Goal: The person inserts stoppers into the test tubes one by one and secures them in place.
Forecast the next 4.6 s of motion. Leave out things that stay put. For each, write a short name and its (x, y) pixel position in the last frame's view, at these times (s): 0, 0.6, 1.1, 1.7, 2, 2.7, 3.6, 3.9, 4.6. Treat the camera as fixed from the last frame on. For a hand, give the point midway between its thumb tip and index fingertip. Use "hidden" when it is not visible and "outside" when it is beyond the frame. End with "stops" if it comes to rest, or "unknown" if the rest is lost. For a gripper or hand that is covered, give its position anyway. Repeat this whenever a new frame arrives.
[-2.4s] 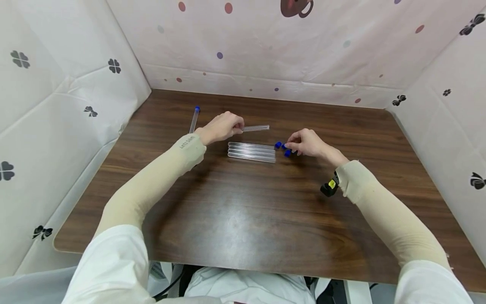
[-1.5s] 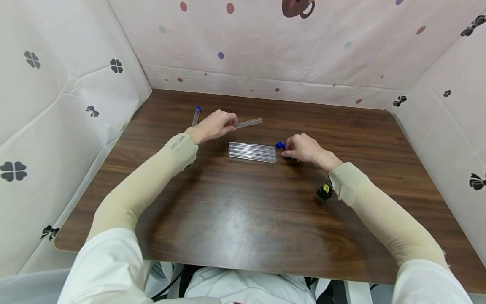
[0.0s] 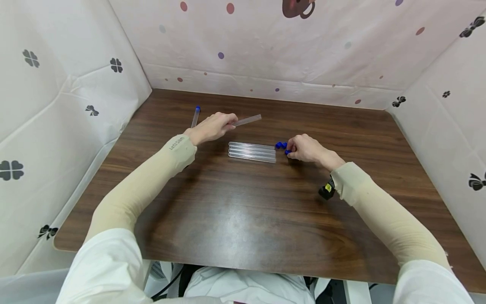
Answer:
clear test tube: (240, 122) (240, 124) (241, 125) (243, 127) (244, 127) (246, 127) (248, 128) stops
blue stopper: (288, 152) (288, 144) (288, 134) (286, 129) (286, 128) (283, 124) (277, 123) stops
left hand: (237, 126) (237, 126) (238, 127) (241, 129) (241, 129) (243, 129) (246, 130) stops
right hand: (291, 153) (291, 146) (291, 135) (289, 131) (288, 129) (285, 125) (280, 124) stops

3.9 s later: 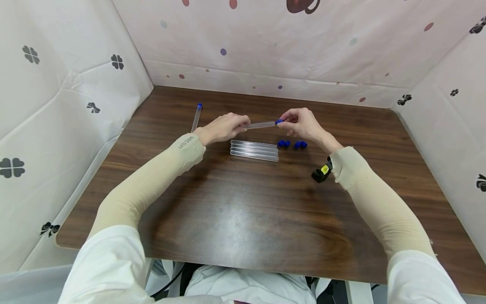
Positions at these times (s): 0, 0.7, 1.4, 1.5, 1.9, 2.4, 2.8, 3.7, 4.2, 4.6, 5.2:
left hand: (249, 128) (251, 128) (251, 128) (250, 128) (249, 128) (251, 128) (253, 127) (258, 127) stops

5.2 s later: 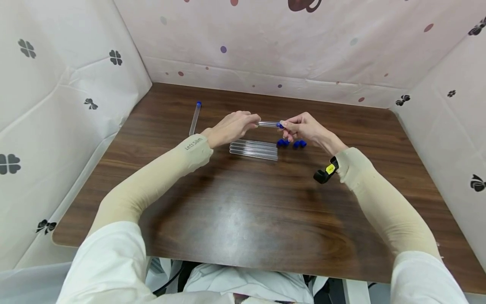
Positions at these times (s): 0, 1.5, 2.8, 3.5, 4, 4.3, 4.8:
clear test tube: (257, 123) (257, 121) (260, 122) (260, 117) (259, 119) (259, 117) (250, 104)
blue stopper: (280, 125) (280, 120) (283, 124) (283, 116) (282, 118) (283, 114) (270, 95)
left hand: (260, 125) (260, 122) (263, 122) (262, 119) (262, 119) (261, 118) (248, 107)
right hand: (282, 126) (282, 120) (286, 125) (286, 117) (284, 118) (285, 115) (290, 117)

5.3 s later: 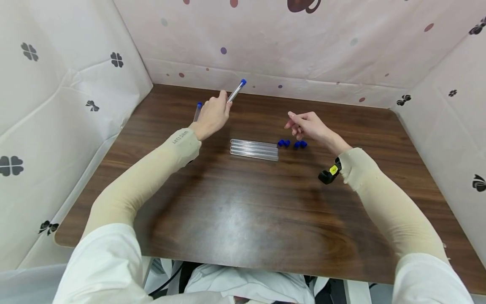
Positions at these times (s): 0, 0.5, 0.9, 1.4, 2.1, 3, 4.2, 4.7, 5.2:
clear test tube: (231, 99) (213, 101) (209, 107) (206, 115) hidden hidden hidden hidden hidden
blue stopper: (243, 83) (219, 86) (214, 93) (209, 101) (206, 104) (207, 106) (209, 107) (206, 106) (205, 105)
left hand: (230, 102) (212, 101) (207, 113) (206, 116) stops

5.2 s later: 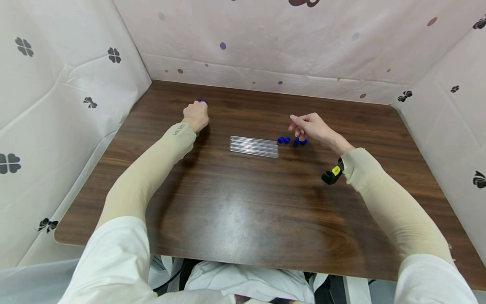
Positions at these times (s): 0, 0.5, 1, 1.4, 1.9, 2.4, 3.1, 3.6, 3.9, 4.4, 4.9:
clear test tube: (254, 139) (254, 139) (254, 139) (254, 140) (254, 139) (253, 136) (247, 127) stops
left hand: (203, 113) (229, 113) (249, 135) (251, 139) (251, 139) (248, 136) (244, 128) stops
right hand: (294, 124) (295, 124) (295, 125) (295, 126) (290, 130) (284, 137) (281, 138) stops

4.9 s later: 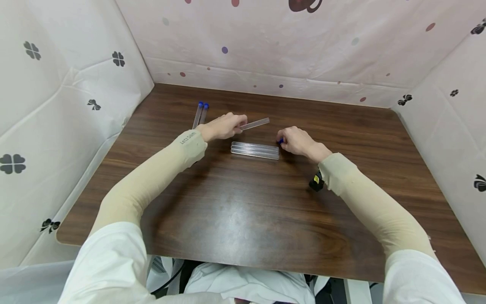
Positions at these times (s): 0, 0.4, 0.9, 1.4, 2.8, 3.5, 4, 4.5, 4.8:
blue stopper: (281, 141) (282, 142) (281, 142) hidden (288, 126) (286, 123) (286, 123) (283, 123) (282, 124)
right hand: (282, 142) (284, 142) (282, 144) (284, 144) (291, 128) (289, 123) (289, 124) (286, 124) (285, 124)

